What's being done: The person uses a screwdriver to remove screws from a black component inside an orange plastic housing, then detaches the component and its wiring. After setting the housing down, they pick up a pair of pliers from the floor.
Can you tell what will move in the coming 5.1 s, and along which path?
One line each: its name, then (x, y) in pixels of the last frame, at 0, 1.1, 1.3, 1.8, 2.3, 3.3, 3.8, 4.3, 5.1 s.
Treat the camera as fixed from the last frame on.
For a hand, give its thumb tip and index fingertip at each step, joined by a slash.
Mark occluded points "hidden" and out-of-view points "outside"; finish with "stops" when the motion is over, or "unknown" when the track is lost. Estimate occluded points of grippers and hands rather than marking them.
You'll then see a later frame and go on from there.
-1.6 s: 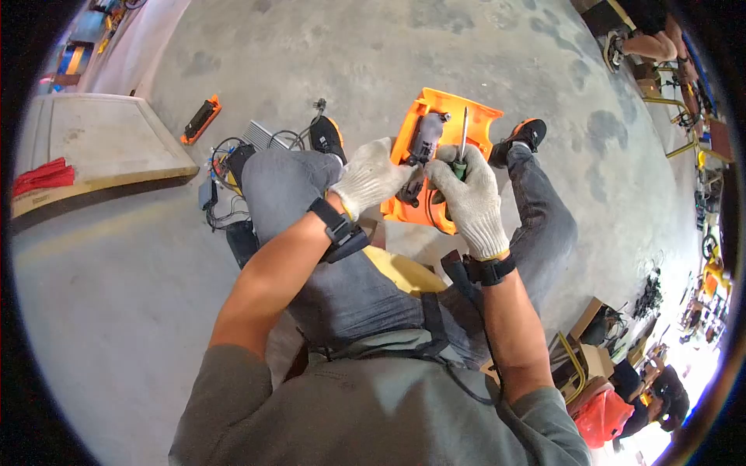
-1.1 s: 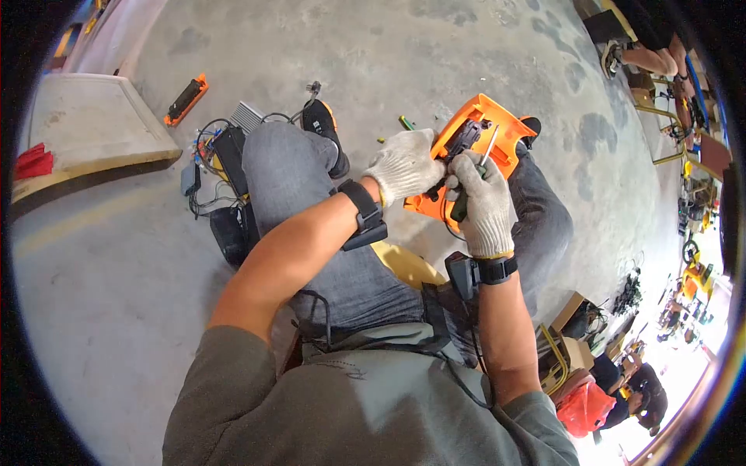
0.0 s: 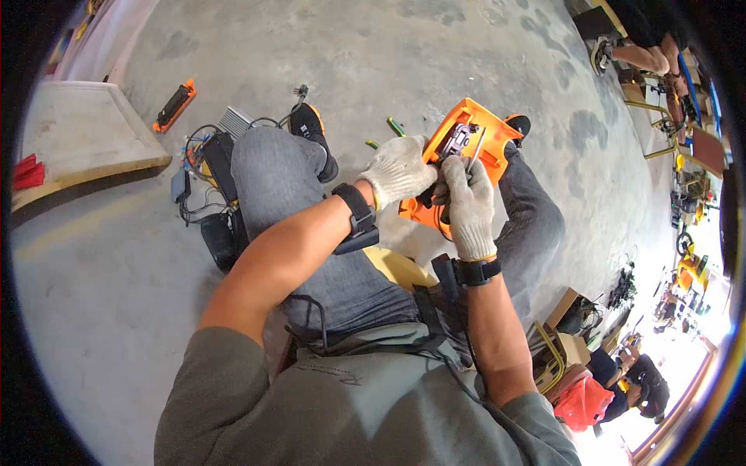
orange plastic housing with black wired component: (460, 161) (469, 149) (461, 146) (457, 132) (458, 132) (455, 129) (453, 128) (451, 130) (446, 126)
green-handled screwdriver: (470, 170) (468, 175) (479, 191) (483, 205) (473, 196) (473, 189) stops
left hand: (427, 168)/(421, 158) (435, 161)/(423, 151) (437, 154)/(420, 144) (432, 143)/(416, 134) (432, 142)/(422, 132) (425, 140)/(411, 127) (423, 139)/(409, 125) (421, 141)/(407, 126) (420, 140)/(403, 125)
right hand: (452, 158)/(445, 167) (452, 162)/(447, 166) (472, 188)/(473, 174) (484, 228)/(492, 199) (474, 221)/(482, 193) (481, 212)/(498, 180) (490, 203)/(515, 176) (479, 211)/(504, 186) (481, 203)/(512, 173)

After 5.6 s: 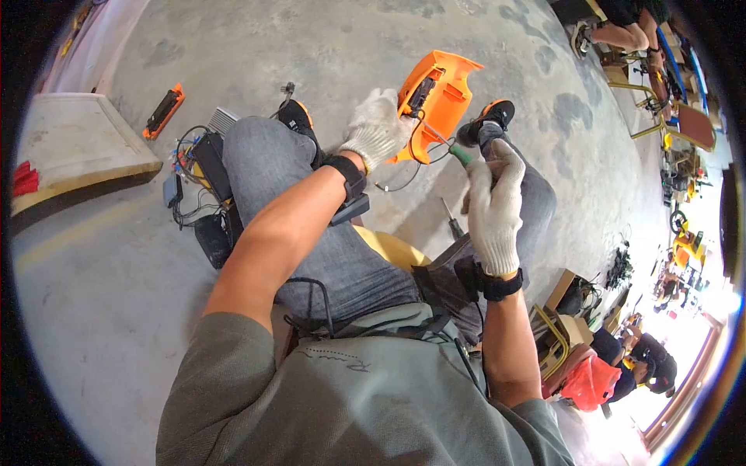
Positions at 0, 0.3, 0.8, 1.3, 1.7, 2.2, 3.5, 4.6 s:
green-handled screwdriver: (458, 151) (458, 150) (458, 151) (459, 152) (460, 154) (459, 156) (456, 149) (490, 151)
right hand: (472, 170)/(500, 139) (475, 163)/(501, 139) (472, 168)/(497, 145) (469, 168)/(495, 142) (466, 175)/(483, 149) (470, 170)/(475, 167) (466, 176)/(465, 150) (496, 164)/(481, 175)

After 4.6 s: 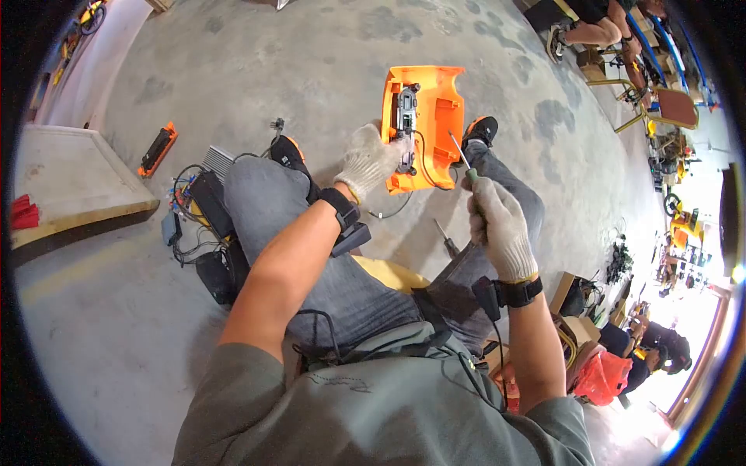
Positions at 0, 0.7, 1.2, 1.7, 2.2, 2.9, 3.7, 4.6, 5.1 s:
orange plastic housing with black wired component: (422, 127) (431, 121) (437, 128) (384, 146) (341, 144) (355, 144) (370, 134) (418, 182) (413, 173)
green-handled screwdriver: (470, 172) (468, 188) (473, 189) (422, 201) (431, 180) (399, 138) (436, 134) (453, 169) (421, 175)
left hand: (416, 145)/(403, 141) (420, 155)/(423, 144) (400, 130)/(408, 125) (356, 141)/(354, 127) (323, 135)/(314, 127) (343, 142)/(334, 136) (354, 129)/(345, 123) (407, 173)/(396, 146) (395, 168)/(387, 144)
right hand: (477, 184)/(464, 196) (442, 173)/(441, 177) (447, 186)/(453, 179) (395, 202)/(395, 196) (436, 168)/(423, 180) (397, 139)/(401, 138) (424, 135)/(425, 139) (427, 171)/(428, 172) (396, 180)/(397, 179)

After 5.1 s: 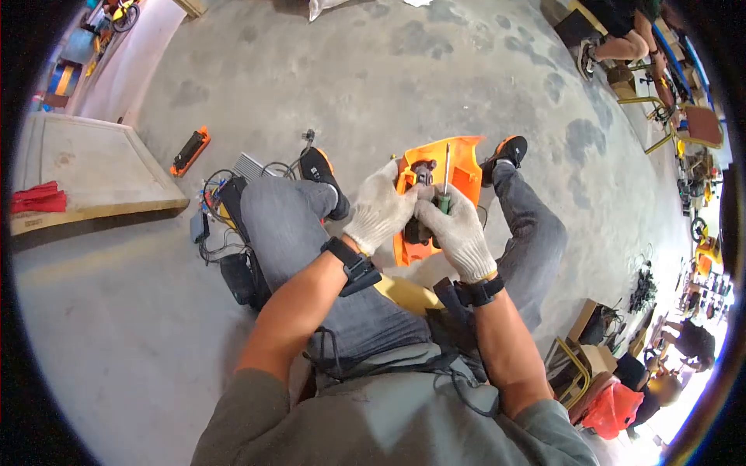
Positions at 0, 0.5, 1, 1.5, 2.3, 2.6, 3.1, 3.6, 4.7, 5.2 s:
orange plastic housing with black wired component: (436, 196) (437, 192) (436, 191) (436, 190) (456, 199) stops
green-handled screwdriver: (444, 199) (466, 200) (509, 204) (478, 203) (487, 185) (493, 190) (454, 205) (454, 204) (448, 200) (444, 204)
left hand: (419, 190)/(412, 165) (418, 184)/(413, 162) (424, 185)/(411, 168) (423, 190)/(415, 164) (431, 209)/(428, 203) (425, 205)/(420, 197) (430, 207)/(428, 196) stops
right hand: (419, 204)/(419, 202) (439, 202)/(440, 195) (490, 204)/(488, 191) (463, 194)/(463, 196) (472, 188)/(482, 177) (478, 191)/(489, 172) (442, 208)/(445, 203) (438, 208)/(448, 193) (434, 205)/(442, 200) (434, 206)/(441, 199)

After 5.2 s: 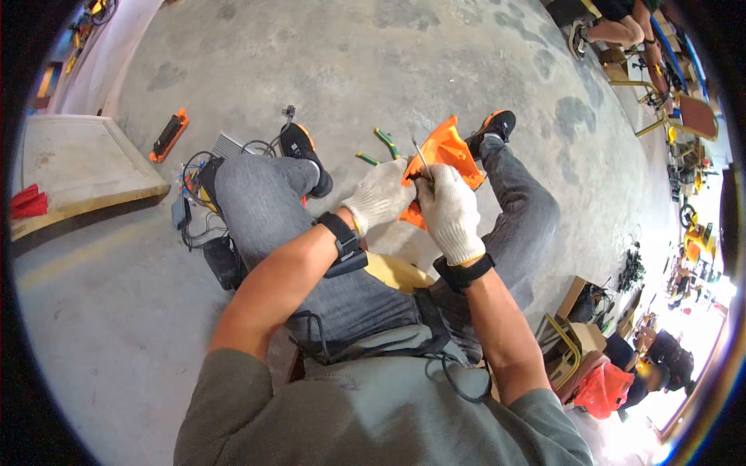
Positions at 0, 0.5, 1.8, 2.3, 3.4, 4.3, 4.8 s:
orange plastic housing with black wired component: (442, 170) (441, 171) (438, 169) (439, 166) (435, 164) (438, 162) (434, 156)
green-handled screwdriver: (430, 178) (431, 176) (434, 171) (430, 172) (436, 174) (432, 170) (448, 210)
right hand: (419, 181)/(427, 174) (417, 181)/(429, 179) (419, 173)/(428, 169) (417, 178)/(424, 163) (421, 177)/(432, 162) (414, 171)/(425, 164) (443, 221)/(446, 200)

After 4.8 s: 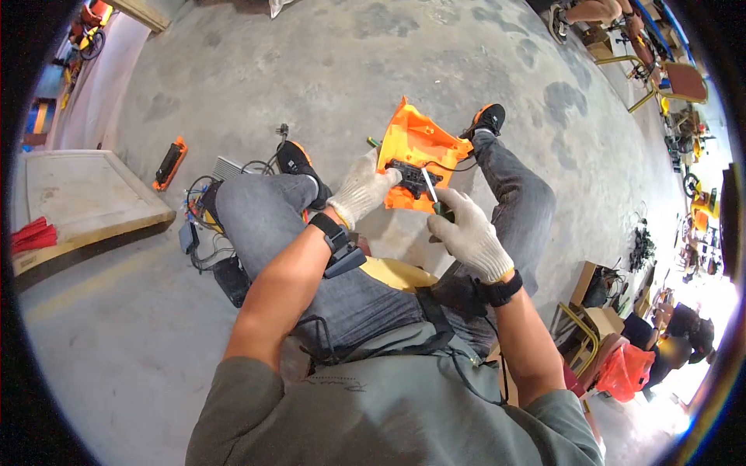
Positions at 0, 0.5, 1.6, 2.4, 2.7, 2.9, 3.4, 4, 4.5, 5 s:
orange plastic housing with black wired component: (420, 156) (423, 156) (419, 155) (412, 153) (412, 151) (411, 149) (410, 151) (402, 136) (415, 157) (415, 178)
green-handled screwdriver: (438, 206) (445, 202) (436, 189) (435, 182) (433, 181) (432, 179) (432, 181) (485, 180) (500, 185) (526, 194)
left hand: (398, 172)/(395, 161) (397, 172)/(398, 157) (394, 167)/(394, 158) (388, 170)/(386, 157) (387, 168)/(384, 154) (386, 165)/(386, 153) (387, 167)/(384, 154) (379, 151)/(381, 147) (365, 164)/(373, 146) (359, 174)/(368, 146)
right hand: (433, 217)/(436, 196) (450, 218)/(450, 188) (445, 205)/(445, 175) (450, 193)/(465, 160) (446, 192)/(465, 163) (444, 188)/(464, 158) (445, 184)/(467, 159) (490, 187)/(474, 184) (490, 177)/(469, 189) (513, 188)/(487, 173)

